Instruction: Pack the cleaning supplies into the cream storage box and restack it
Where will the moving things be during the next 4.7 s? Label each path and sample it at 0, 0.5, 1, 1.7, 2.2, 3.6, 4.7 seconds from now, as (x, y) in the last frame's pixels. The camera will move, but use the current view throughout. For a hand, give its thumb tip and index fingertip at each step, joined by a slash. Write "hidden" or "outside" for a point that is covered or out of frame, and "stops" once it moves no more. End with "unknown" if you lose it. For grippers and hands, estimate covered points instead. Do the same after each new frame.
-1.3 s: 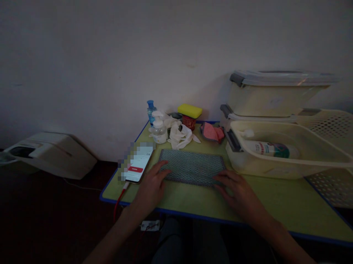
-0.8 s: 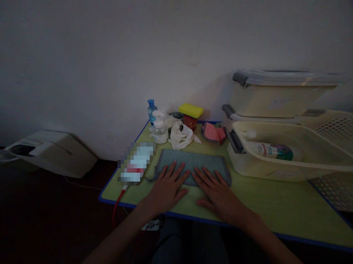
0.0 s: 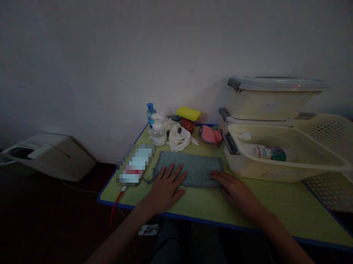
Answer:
grey-green patterned cleaning cloth: (189, 169) (189, 169) (193, 175) (196, 180) (199, 193) (194, 183) (191, 181)
right hand: (225, 185)/(209, 176) (227, 178)/(213, 175) (229, 190)/(217, 190) (230, 191)/(218, 190) (231, 209)/(216, 212) (199, 163)/(197, 163) (198, 165)/(194, 165)

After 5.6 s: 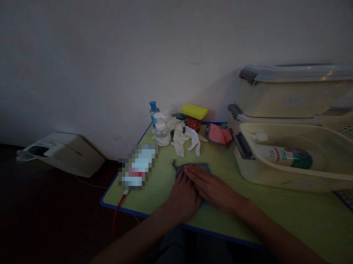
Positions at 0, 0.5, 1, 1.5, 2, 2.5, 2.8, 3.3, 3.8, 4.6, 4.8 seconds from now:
grey-green patterned cleaning cloth: (194, 183) (195, 184) (195, 186) (197, 186) (199, 187) (200, 189) (197, 189) stops
left hand: (204, 192)/(202, 171) (200, 193)/(199, 171) (200, 197)/(192, 171) (199, 197)/(193, 171) (196, 183)/(194, 166) (197, 184)/(194, 165) (190, 179)/(186, 160) (185, 172)/(179, 155) (179, 164)/(177, 155) (181, 164)/(183, 160) (182, 167)/(185, 159)
right hand: (197, 185)/(183, 172) (191, 196)/(190, 167) (198, 195)/(195, 171) (199, 193)/(196, 171) (200, 181)/(195, 166) (198, 174)/(192, 168) (190, 169)/(185, 167) (190, 170)/(184, 166) (191, 170)/(186, 169) (195, 171)/(188, 173) (196, 172)/(189, 173)

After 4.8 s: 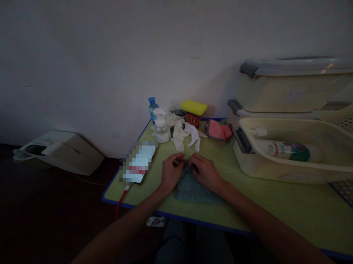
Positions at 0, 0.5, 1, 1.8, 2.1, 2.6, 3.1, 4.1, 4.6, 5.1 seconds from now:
left hand: (182, 162)/(185, 155) (178, 159)/(179, 153) (179, 159)/(180, 156) (181, 166)/(187, 158) (180, 163)/(188, 157) (182, 157)/(187, 156) (185, 163)/(183, 154) (181, 164)/(187, 161) (195, 186)/(200, 174) (197, 204)/(202, 179)
right hand: (196, 167)/(190, 168) (196, 168)/(189, 167) (194, 169)/(186, 166) (202, 170)/(195, 166) (199, 167)/(193, 162) (195, 166)/(189, 157) (193, 164)/(189, 159) (192, 169)/(186, 163) (213, 200)/(201, 180) (221, 198)/(201, 185)

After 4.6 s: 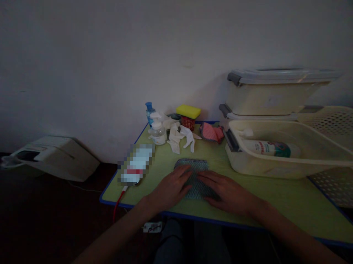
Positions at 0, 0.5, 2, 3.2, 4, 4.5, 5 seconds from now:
grey-green patterned cleaning cloth: (194, 179) (192, 178) (193, 168) (192, 167) (191, 167) (192, 163) (191, 161)
left hand: (190, 184)/(194, 172) (192, 202)/(196, 177) (182, 159)/(182, 159) (184, 165)/(187, 157) (187, 176)/(187, 157) (182, 160)/(181, 162) (183, 160)/(181, 159)
right hand: (206, 197)/(195, 178) (214, 194)/(196, 184) (205, 161)/(204, 162) (197, 172)/(192, 161) (204, 174)/(194, 160) (202, 160)/(204, 161) (199, 167)/(204, 158)

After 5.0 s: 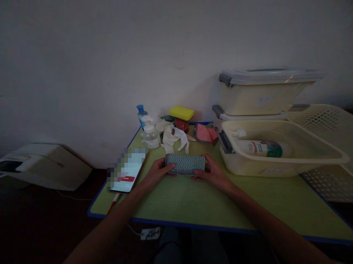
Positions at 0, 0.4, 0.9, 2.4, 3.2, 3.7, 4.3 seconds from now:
grey-green patterned cleaning cloth: (185, 164) (185, 165) (186, 164) (192, 170) (192, 170) (196, 172) (197, 168)
left hand: (177, 164)/(176, 162) (176, 165)/(174, 163) (175, 163)/(175, 161) (194, 169)/(192, 165) (190, 167)/(190, 160) (187, 164)/(189, 157) (194, 169)/(193, 163)
right hand: (194, 171)/(198, 160) (195, 170)/(200, 160) (194, 168)/(199, 161) (195, 169)/(194, 161) (197, 170)/(194, 160) (202, 166)/(199, 174) (206, 163)/(197, 162)

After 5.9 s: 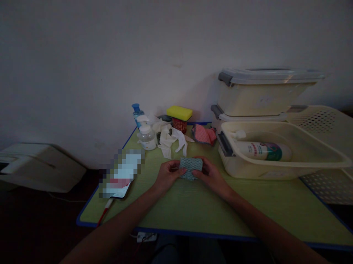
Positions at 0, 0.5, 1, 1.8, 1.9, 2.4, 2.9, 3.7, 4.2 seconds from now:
grey-green patterned cleaning cloth: (191, 169) (191, 167) (191, 168) (191, 167) (192, 167) (192, 167) (192, 172) (195, 177) (195, 178)
left hand: (189, 169)/(185, 165) (188, 166)/(186, 162) (192, 175)/(188, 162) (192, 175)/(188, 161) (192, 178)/(188, 164) (191, 174)/(184, 164) (190, 169)/(180, 162) stops
right hand: (192, 172)/(193, 161) (190, 178)/(193, 155) (194, 177)/(192, 154) (192, 177)/(192, 157) (193, 178)/(192, 159) (194, 177)/(194, 163) (192, 174)/(194, 164) (195, 176)/(194, 166) (195, 178)/(198, 167)

